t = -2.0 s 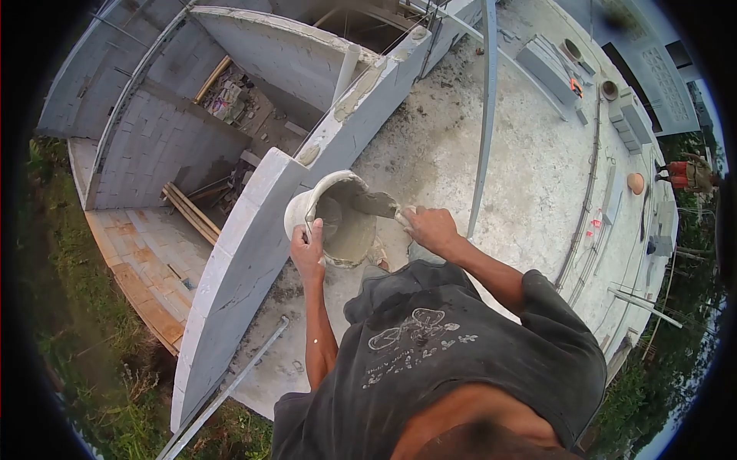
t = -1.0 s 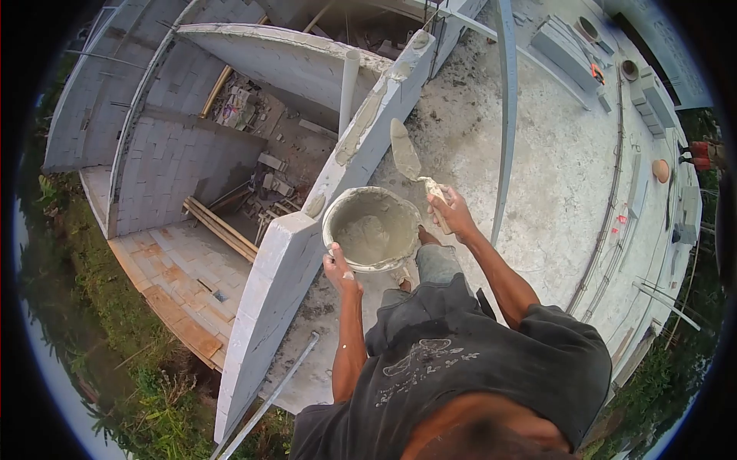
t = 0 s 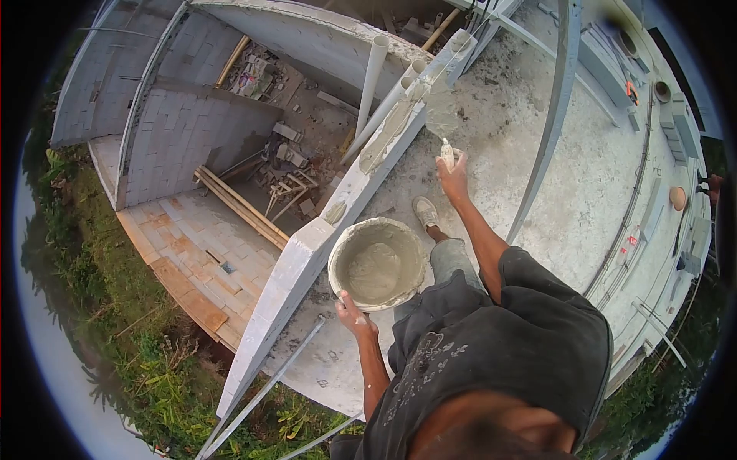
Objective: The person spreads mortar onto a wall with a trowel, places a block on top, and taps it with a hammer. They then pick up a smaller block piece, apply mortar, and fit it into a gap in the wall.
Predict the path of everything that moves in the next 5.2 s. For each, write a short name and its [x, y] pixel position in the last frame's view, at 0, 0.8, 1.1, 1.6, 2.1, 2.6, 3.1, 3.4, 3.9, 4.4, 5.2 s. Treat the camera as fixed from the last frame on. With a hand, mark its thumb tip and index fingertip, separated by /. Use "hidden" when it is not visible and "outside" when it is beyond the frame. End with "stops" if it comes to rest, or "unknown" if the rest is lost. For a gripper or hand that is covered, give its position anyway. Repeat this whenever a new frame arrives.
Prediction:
white mortar bucket: [377, 264] [374, 288] [374, 288] [349, 306] [367, 289] [372, 291] [376, 316] [378, 319] [387, 345] [408, 373] [362, 332]
wooden-handled trowel: [443, 127] [396, 176] [423, 200] [377, 286] [400, 288] [392, 164] [387, 152] [398, 161] [389, 345] [408, 371] [366, 330]
left hand: [343, 292]/[349, 293] [341, 322]/[349, 321] [340, 328]/[349, 327] [341, 364]/[341, 366] [330, 349]/[339, 356] [342, 335]/[352, 340] [354, 352]/[362, 354] [360, 361]/[350, 363] [389, 394]/[384, 391] [395, 395]/[395, 393] [382, 378]/[379, 377]
right hand: [438, 158]/[451, 152] [411, 203]/[417, 189] [436, 236]/[442, 219] [391, 338]/[387, 322] [421, 351]/[422, 333] [426, 195]/[411, 182] [412, 163]/[397, 161] [421, 205]/[415, 185] [401, 377]/[380, 373] [418, 366]/[421, 343] [373, 387]/[362, 380]

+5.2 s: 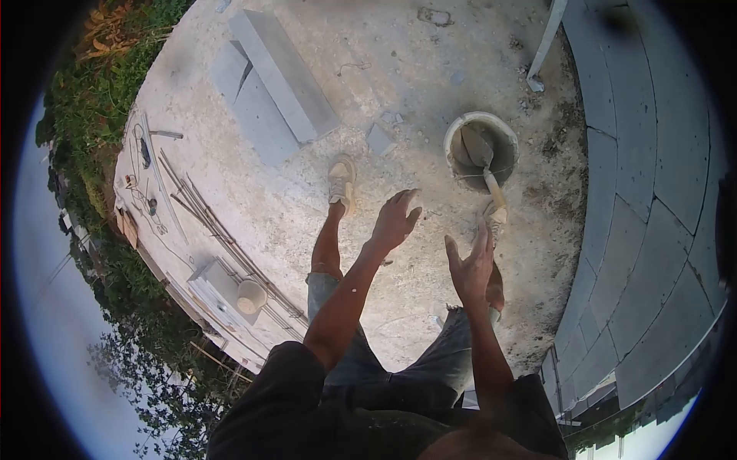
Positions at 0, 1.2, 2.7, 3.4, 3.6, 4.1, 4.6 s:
long white concrete block: [286, 76] [311, 176] [383, 427] [465, 426] [507, 431] outside [602, 452]
left hand: [419, 209]/[415, 189] [254, 315]/[255, 306] [346, 434]/[395, 439] outside outside outside outside
right hand: [448, 240]/[481, 215] [304, 229]/[317, 188] outside outside outside outside outside

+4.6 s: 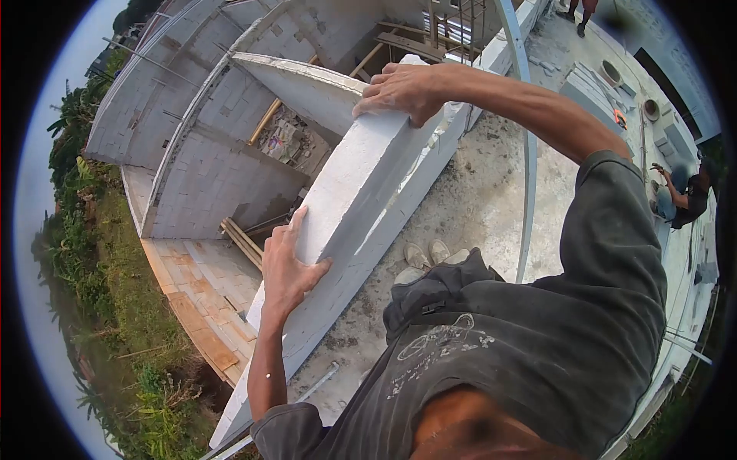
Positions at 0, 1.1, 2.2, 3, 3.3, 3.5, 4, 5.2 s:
long white concrete block: [351, 184] [415, 115] [426, 107] [415, 123] [403, 135] [403, 135] [403, 136] [422, 120]
left hand: [327, 265]/[301, 210] [402, 145]/[393, 115] [413, 145]/[402, 115] [378, 169]/[369, 168] [370, 175]/[360, 172] [370, 176]/[360, 174] [371, 177]/[361, 174] [375, 179]/[363, 174]
right hand: [420, 127]/[360, 117] [451, 87]/[426, 80] [453, 70]/[433, 64] [446, 123]/[423, 108] [445, 121]/[422, 108] [446, 122]/[421, 108] [448, 123]/[422, 107] [454, 126]/[452, 138]

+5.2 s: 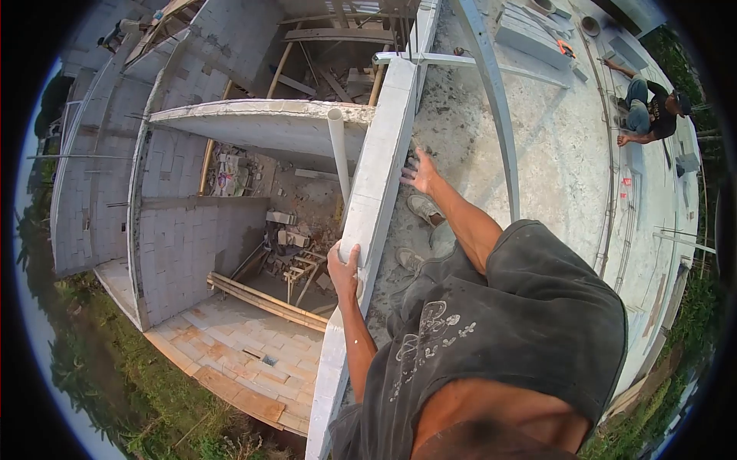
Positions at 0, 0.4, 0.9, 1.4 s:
left hand: [356, 246]/[339, 240] [378, 235]/[344, 216] [376, 236]/[346, 217] [371, 236]/[345, 217]
right hand: [416, 145]/[415, 153] [400, 142]/[397, 150] [400, 142]/[395, 152] [400, 151]/[404, 153]

